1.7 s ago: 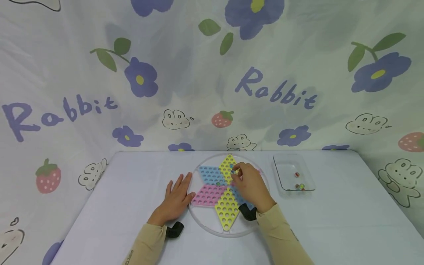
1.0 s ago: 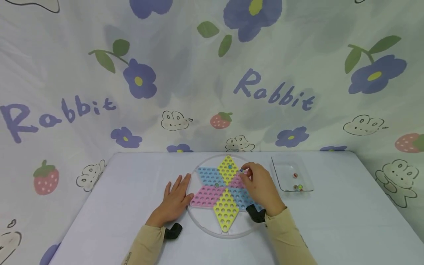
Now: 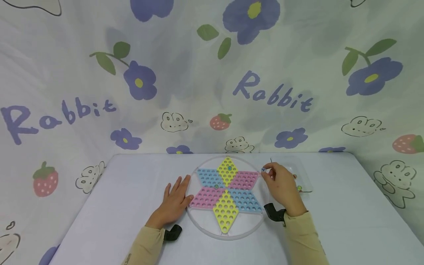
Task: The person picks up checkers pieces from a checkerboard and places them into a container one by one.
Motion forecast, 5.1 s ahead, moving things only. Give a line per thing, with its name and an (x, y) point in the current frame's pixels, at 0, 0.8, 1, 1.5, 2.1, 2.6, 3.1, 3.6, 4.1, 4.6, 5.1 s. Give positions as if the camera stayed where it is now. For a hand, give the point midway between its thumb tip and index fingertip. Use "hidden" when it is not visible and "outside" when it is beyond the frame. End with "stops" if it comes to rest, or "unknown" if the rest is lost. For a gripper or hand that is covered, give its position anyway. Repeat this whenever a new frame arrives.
dark blue glass marble: (263, 169) (272, 169) (276, 170) hidden hidden (297, 183) stops
right hand: (257, 171) (267, 170) (270, 170) (273, 173) (266, 171) (254, 173) (245, 175) (233, 177) (221, 178) (212, 181) (207, 183)

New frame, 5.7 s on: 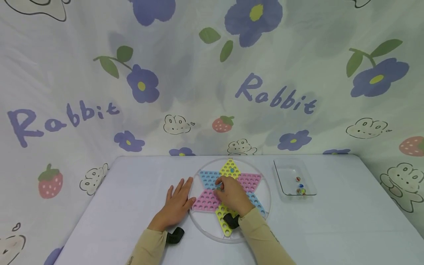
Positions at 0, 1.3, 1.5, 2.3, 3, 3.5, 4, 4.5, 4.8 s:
pale green glass marble: hidden (220, 187) (221, 187) (227, 184) (235, 183) (244, 182) (253, 181) (263, 180) (269, 180)
right hand: (208, 190) (211, 190) (212, 189) (219, 187) (228, 185) (236, 185) (246, 184) (256, 184) (262, 182)

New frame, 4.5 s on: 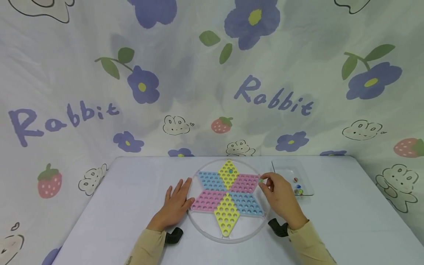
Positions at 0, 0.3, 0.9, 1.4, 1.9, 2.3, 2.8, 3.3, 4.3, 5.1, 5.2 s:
pale green glass marble: (261, 180) (267, 180) (278, 181) (283, 182) hidden hidden hidden hidden hidden hidden hidden
right hand: (255, 184) (260, 183) (271, 183) (277, 185) (273, 185) (262, 183) (247, 177) (239, 172) (225, 168) (221, 170) (221, 171)

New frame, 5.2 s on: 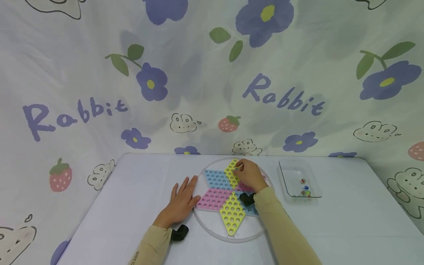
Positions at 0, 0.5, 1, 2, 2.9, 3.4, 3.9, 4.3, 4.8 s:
light blue glass marble: (237, 169) (237, 169) (237, 169) (239, 169) (246, 171) (254, 172) (261, 173) (270, 174) (279, 178)
right hand: (228, 170) (229, 171) (229, 171) (231, 171) (239, 172) (247, 174) (255, 174) (262, 176) (272, 179)

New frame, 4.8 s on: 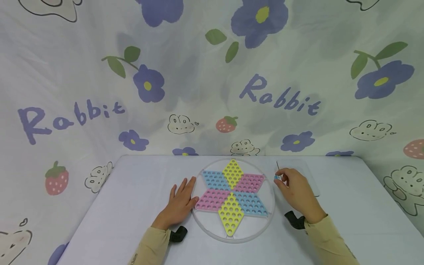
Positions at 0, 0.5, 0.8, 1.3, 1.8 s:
light blue glass marble: (277, 177) (284, 181) (287, 184) (287, 188) (287, 192)
right hand: (270, 179) (279, 183) (281, 186) (282, 189) (299, 178)

